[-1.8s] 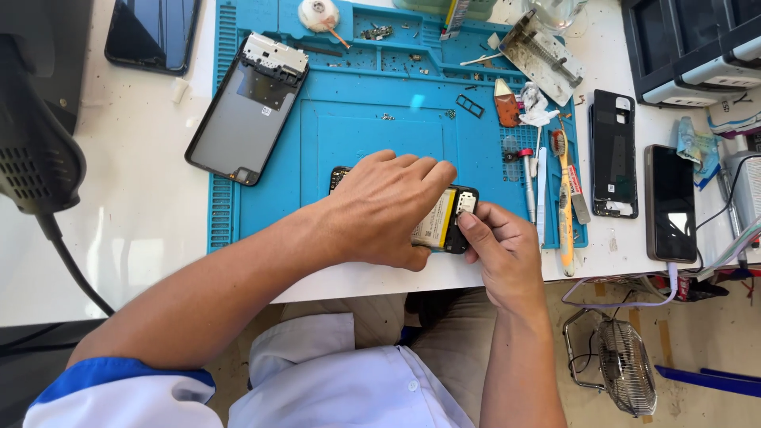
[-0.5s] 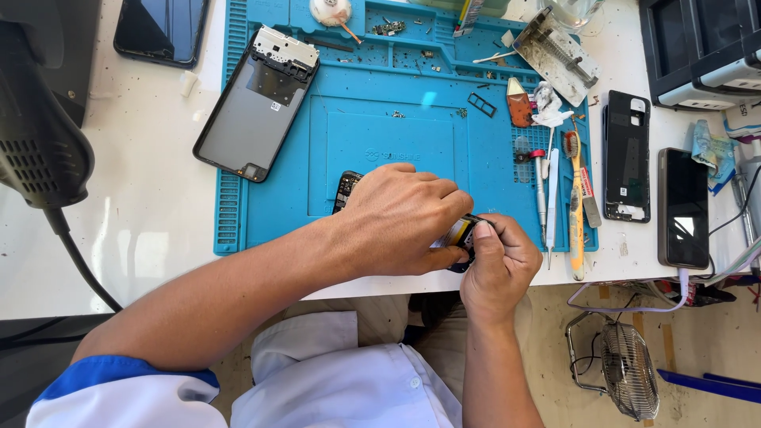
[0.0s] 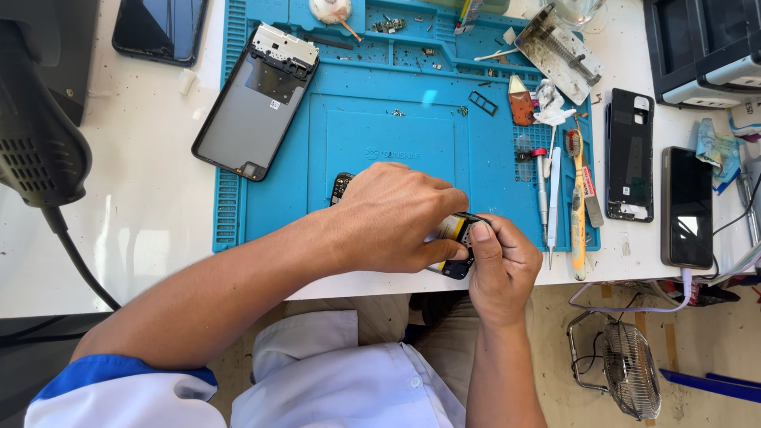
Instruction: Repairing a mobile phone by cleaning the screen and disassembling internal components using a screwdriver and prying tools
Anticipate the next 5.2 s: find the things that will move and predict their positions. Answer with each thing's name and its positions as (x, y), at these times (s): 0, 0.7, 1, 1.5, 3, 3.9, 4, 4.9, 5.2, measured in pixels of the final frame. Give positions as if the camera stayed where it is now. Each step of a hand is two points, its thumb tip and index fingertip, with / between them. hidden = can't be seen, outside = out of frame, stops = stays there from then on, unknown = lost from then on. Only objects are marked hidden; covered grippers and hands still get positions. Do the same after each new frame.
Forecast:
opened phone with exposed battery: (407, 224) (404, 231) (407, 234) (405, 240) (385, 226) (384, 221) (382, 216) (373, 197) (380, 192)
left hand: (460, 253)/(443, 224) (454, 244)/(442, 235) (453, 242)/(441, 237) (454, 243)/(441, 243) (445, 204)/(418, 214) (445, 203)/(424, 204) (440, 201)/(420, 200) (419, 243)/(424, 172) (427, 236)/(441, 171)
right hand: (481, 225)/(470, 233) (482, 239)/(468, 242) (448, 265)/(457, 240) (457, 262)/(459, 242) (466, 272)/(448, 228) (456, 258)/(445, 225) (460, 256)/(454, 219) (506, 242)/(475, 219) (484, 244)/(476, 207)

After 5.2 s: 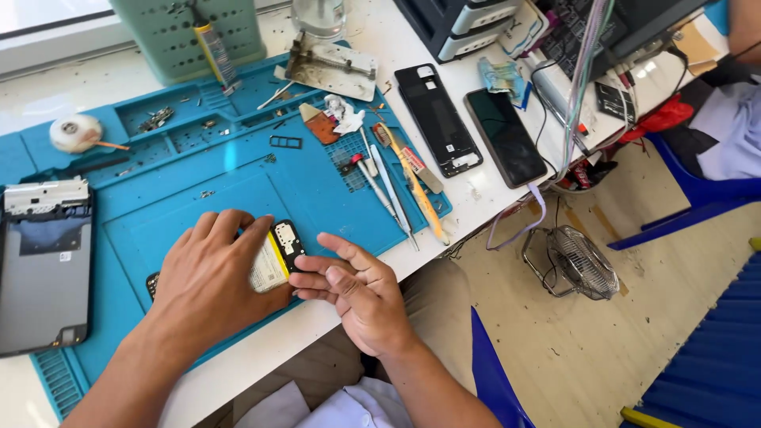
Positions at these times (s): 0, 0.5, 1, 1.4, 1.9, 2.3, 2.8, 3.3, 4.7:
left hand: (290, 287)/(271, 224) (287, 286)/(269, 220) (303, 269)/(272, 222) (256, 224)/(209, 265) (238, 241)/(200, 274) (253, 246)/(266, 223) (255, 229)/(246, 223) (231, 223)/(240, 222) (82, 187)/outside
right hand: (331, 271)/(318, 238) (328, 274)/(311, 242) (340, 278)/(323, 301) (271, 324)/(288, 332) (286, 326)/(298, 331) (291, 339)/(297, 341) (289, 345)/(294, 339) (330, 303)/(321, 288) (369, 199)/(380, 216)

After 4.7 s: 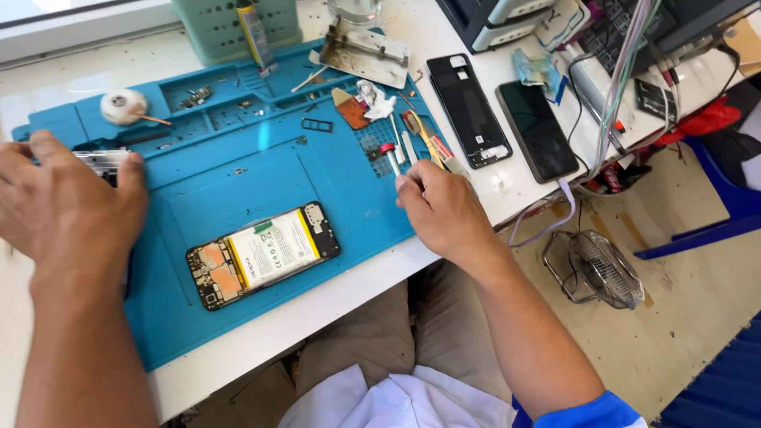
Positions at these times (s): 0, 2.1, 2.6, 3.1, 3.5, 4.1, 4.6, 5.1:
silver motherboard cover plate: (102, 163) hidden (103, 142) (203, 242) (215, 260) (221, 262) stops
silver screwdriver with red cap: (400, 178) (371, 231) (375, 228) stops
right hand: (401, 181)/(411, 199) (377, 230)/(373, 233) (375, 231)/(370, 232) (375, 231)/(377, 238) stops

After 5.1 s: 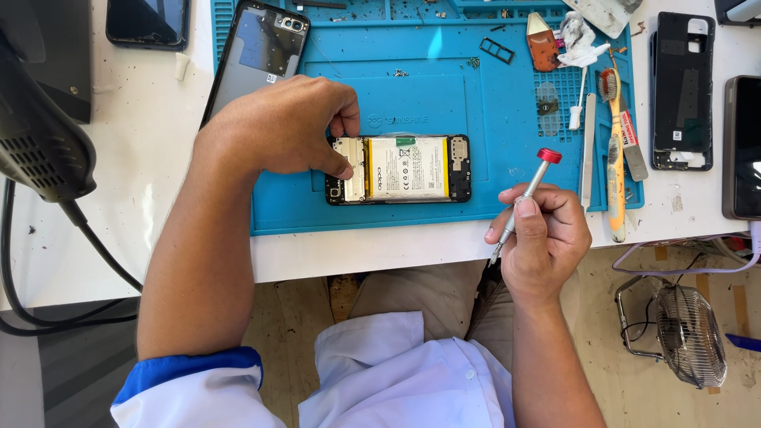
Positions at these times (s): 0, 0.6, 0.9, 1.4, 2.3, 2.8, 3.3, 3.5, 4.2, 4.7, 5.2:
silver screwdriver with red cap: (523, 203) (528, 203) (528, 203) (526, 203) (525, 202) (537, 205) (520, 147) (484, 80) (457, 79) (552, 77) (536, 108)
cluster of tiny screws: (400, 73) (400, 73) (400, 73) (400, 73) (400, 73) (400, 73) (400, 73) (400, 73) (402, 75) (496, 49) (480, 87)
left hand: (342, 180)/(346, 137) (333, 167)/(348, 142) (328, 161)/(346, 143) (334, 176)/(342, 166) (328, 196)/(352, 155) (330, 186)/(336, 170) (367, 40)/(345, 52) (356, 29)/(338, 45) (356, 36)/(349, 56) (360, 43)/(353, 62) (366, 48)/(359, 67)
right hand: (527, 201)/(523, 208) (531, 203)/(527, 204) (529, 203)/(527, 205) (529, 204)/(526, 206) (528, 203)/(524, 206) (540, 206)/(548, 184) (546, 127)/(578, 116) (508, 80)/(537, 76) (478, 81)/(498, 78) (578, 88)/(600, 89) (555, 113)/(571, 109)

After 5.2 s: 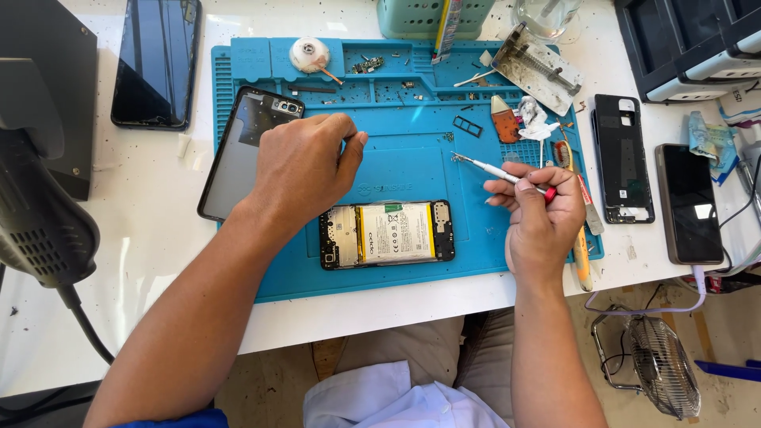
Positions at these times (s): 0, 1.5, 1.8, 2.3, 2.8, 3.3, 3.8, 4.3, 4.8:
silver screwdriver with red cap: (505, 176) (468, 190) (469, 191) (471, 193) (476, 191) (479, 191) (475, 198) (484, 199) (509, 199)
cluster of tiny screws: (455, 157) (412, 188) (411, 189) (412, 189) (416, 186) (419, 186) (412, 191) (418, 199) (447, 201)
left hand: (357, 131)/(350, 144) (413, 197)/(427, 176) (405, 194)/(414, 178) (405, 195)/(408, 187) (402, 190)/(409, 184) (401, 187)/(407, 184) (399, 191)/(401, 190) (410, 196)/(409, 194) (408, 214)/(419, 197)
right hand: (522, 181)/(535, 177) (483, 186)/(502, 174) (485, 187)/(505, 176) (486, 190)/(506, 179) (493, 190)/(512, 181) (496, 190)/(514, 182) (485, 200)/(511, 186) (479, 203)/(531, 171) (498, 201)/(570, 172)

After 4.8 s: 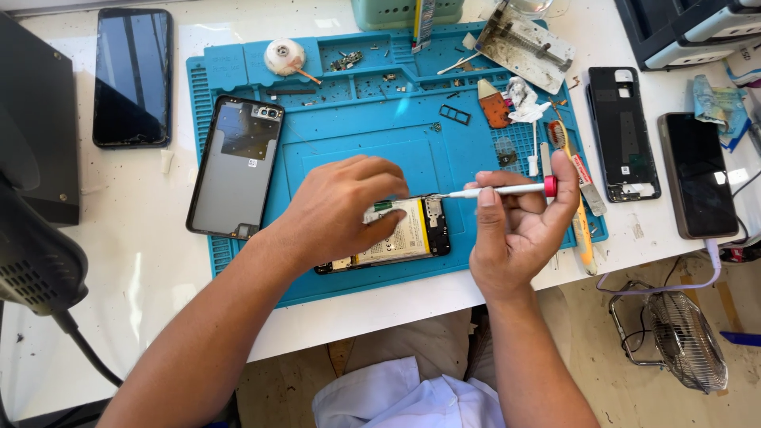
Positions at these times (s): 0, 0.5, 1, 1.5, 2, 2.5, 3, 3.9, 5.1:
silver screwdriver with red cap: (499, 190) (489, 189) (471, 181) (447, 167) (444, 168) (447, 166) (447, 163) (446, 161) (440, 167)
left hand: (397, 213)/(406, 196) (408, 247)/(423, 221) (406, 247)/(424, 220) stops
right hand: (488, 193)/(561, 157) (478, 192)/(549, 154) (460, 186)/(505, 136) (441, 173)/(453, 127) (425, 174)/(443, 134) (417, 176)/(449, 131) (415, 176)/(448, 129) (415, 174)/(447, 128) (434, 178)/(443, 126)

